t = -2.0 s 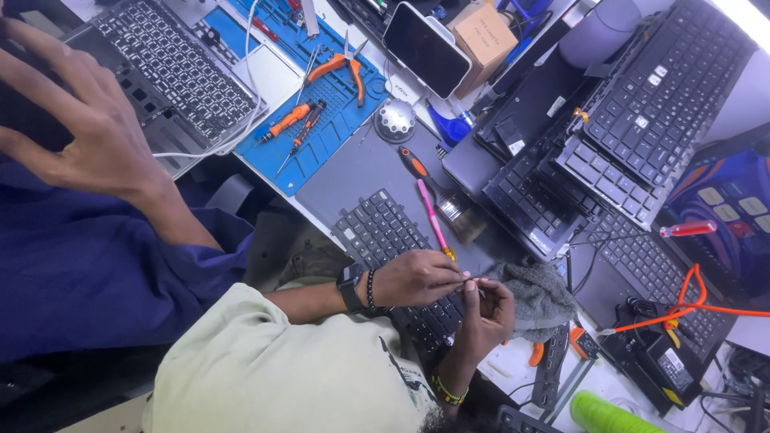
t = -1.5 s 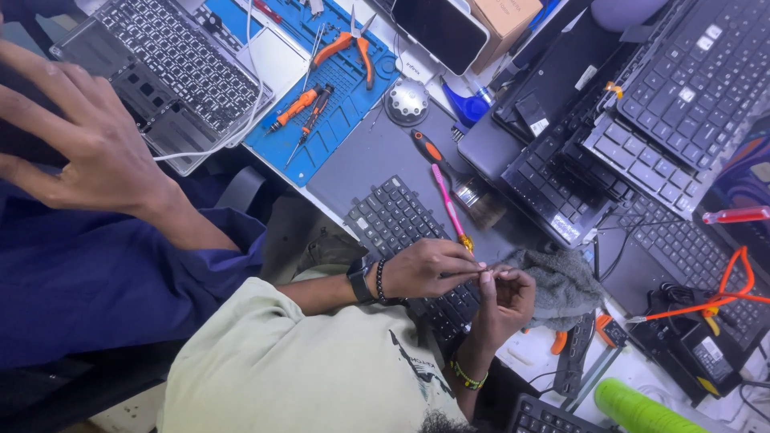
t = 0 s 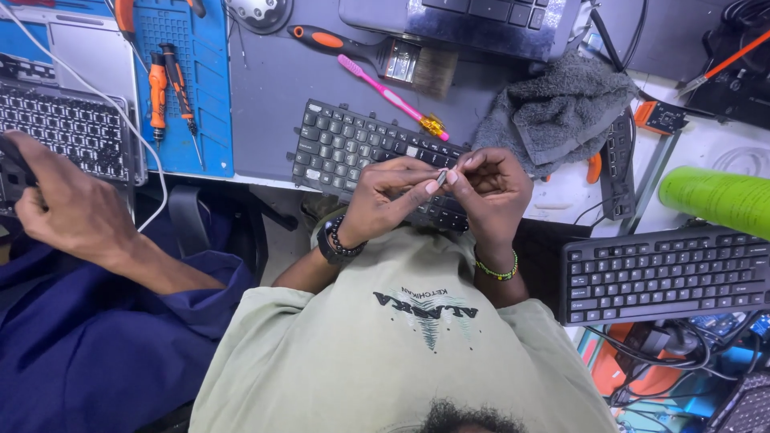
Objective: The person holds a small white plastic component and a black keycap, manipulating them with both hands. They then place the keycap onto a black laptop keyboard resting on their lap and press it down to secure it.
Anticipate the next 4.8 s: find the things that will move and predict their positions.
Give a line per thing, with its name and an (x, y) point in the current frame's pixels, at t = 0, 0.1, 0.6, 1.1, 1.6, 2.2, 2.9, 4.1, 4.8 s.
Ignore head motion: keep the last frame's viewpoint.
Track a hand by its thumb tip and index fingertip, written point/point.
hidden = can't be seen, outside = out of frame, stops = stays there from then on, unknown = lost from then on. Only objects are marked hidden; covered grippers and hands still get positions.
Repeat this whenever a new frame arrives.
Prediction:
small black keycap with white plastic clip: (443, 178) (443, 178) (442, 177) (445, 177) (443, 171) (448, 166) (448, 162) (446, 167) (447, 169)
left hand: (433, 184)/(442, 171) (433, 185)/(442, 172) (433, 188)/(439, 167) (438, 185)/(442, 173) (436, 176)/(442, 166) (440, 173)/(442, 157) (438, 168)/(445, 154) (436, 174)/(439, 158) (434, 173)/(441, 160)
right hand: (451, 170)/(469, 167) (450, 171)/(469, 168) (449, 169)/(468, 171) (454, 170)/(473, 173) (456, 166)/(474, 171) (462, 162)/(478, 161) (455, 163)/(465, 164) (467, 144)/(461, 170) (464, 149)/(459, 172)

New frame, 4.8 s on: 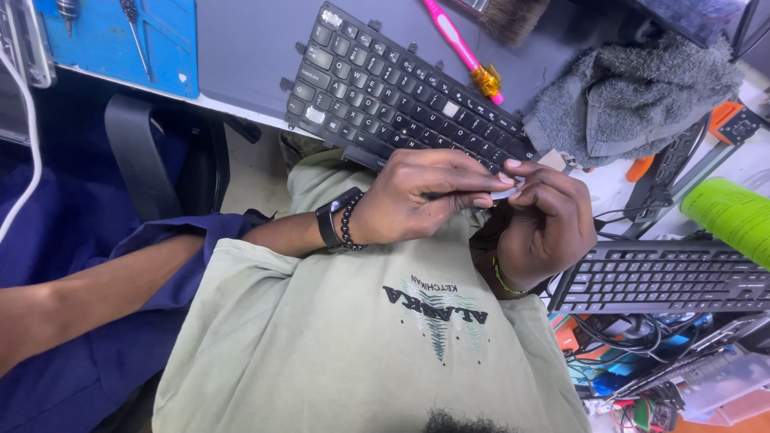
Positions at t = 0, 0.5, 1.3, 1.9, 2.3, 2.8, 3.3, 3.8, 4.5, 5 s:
small black keycap with white plastic clip: (505, 191) (502, 194) (498, 202) (491, 201) (467, 189) (472, 179) (487, 169) (488, 170) (486, 168) (474, 169)
left hand: (488, 195)/(505, 185) (487, 201)/(504, 186) (485, 201)/(502, 191) (477, 210)/(497, 192) (454, 199)/(471, 182) (456, 189)/(468, 176) (463, 186)/(480, 182) (468, 186)/(485, 180) (466, 184)/(481, 178) (459, 173)/(468, 158)
right hand: (534, 171)/(514, 193) (519, 181)/(514, 195) (505, 190)/(510, 209) (514, 189)/(504, 199) (478, 179)/(480, 189) (478, 169)/(486, 173) (489, 162)/(510, 169) (488, 161)/(511, 166) (485, 162)/(507, 169) (478, 171)/(495, 172)

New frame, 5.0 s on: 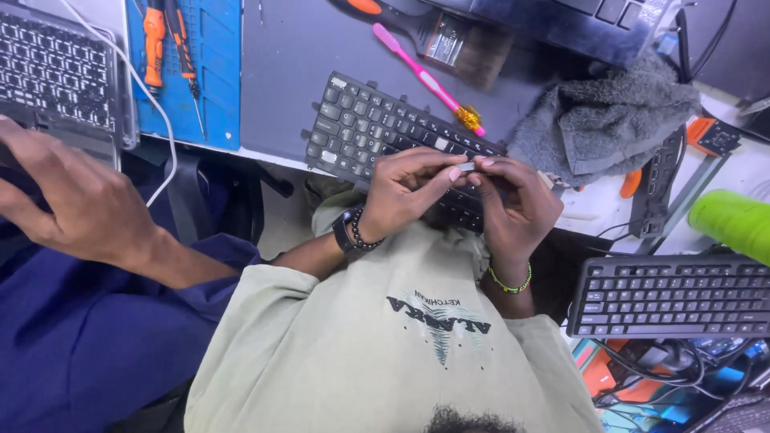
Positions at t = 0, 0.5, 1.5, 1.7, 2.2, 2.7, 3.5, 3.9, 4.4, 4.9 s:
small black keycap with white plastic clip: (467, 166) (474, 165) (471, 177) (468, 178) (466, 172) (467, 173) (464, 177) (467, 180) stops
left hand: (454, 172)/(461, 157) (461, 175)/(464, 160) (460, 183)/(464, 177) (459, 183)/(462, 176) (456, 177)/(459, 168) (459, 179)/(460, 172) stops
right hand: (471, 168)/(486, 167) (481, 161)/(484, 162) (479, 166)/(484, 170) (477, 170)/(504, 174) (475, 170)/(481, 171) (469, 172)/(480, 169) (479, 181)/(481, 185) (480, 176)/(486, 182) (473, 177)/(477, 191) (476, 176)/(478, 196)

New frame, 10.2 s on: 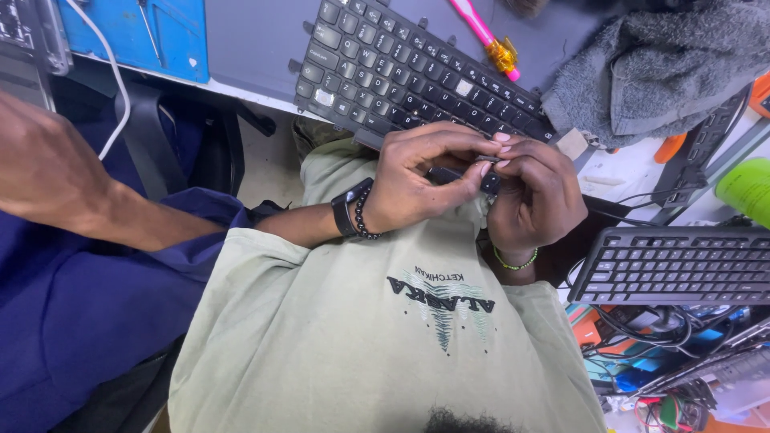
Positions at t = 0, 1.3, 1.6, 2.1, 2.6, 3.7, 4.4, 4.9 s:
small black keycap with white plastic clip: (493, 159) (487, 151) (487, 156) (488, 157) (486, 151) (436, 148) (388, 113) (375, 96)
left hand: (490, 165)/(495, 141) (485, 163)/(493, 134) (478, 166)/(488, 142) (478, 167)/(487, 141) (476, 160)/(490, 137) (423, 162)/(429, 142) (378, 121)/(389, 104) (363, 117)/(361, 79)
right hand: (502, 148)/(500, 164) (494, 145)/(506, 154) (506, 154)/(504, 160) (506, 151)/(503, 161) (502, 148)/(498, 155) (451, 142)/(452, 136) (395, 116)/(392, 102) (392, 98)/(395, 79)

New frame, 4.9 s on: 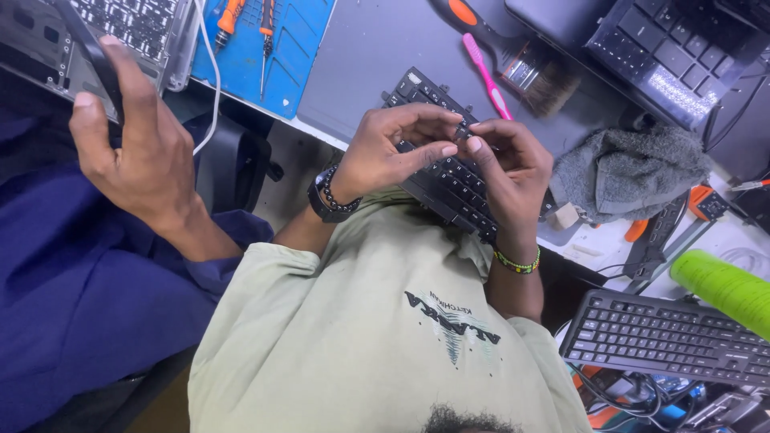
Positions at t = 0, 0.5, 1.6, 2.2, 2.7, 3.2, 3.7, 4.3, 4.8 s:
small black keycap with white plastic clip: (462, 133) (463, 126) (430, 97) (424, 53) (422, 52) stops
left hand: (453, 145)/(458, 118) (459, 125)/(470, 110) (418, 94)/(424, 76) (418, 48)/(426, 31) (415, 50)/(421, 32) (415, 45)/(418, 32) stops
right hand: (472, 138)/(475, 125) (462, 132)/(475, 119) (440, 109)/(450, 101) (430, 68)/(433, 61) (427, 60)/(429, 58) (426, 61)/(428, 51) (429, 59)/(427, 52) (429, 59)/(427, 62) (428, 56)/(431, 52)

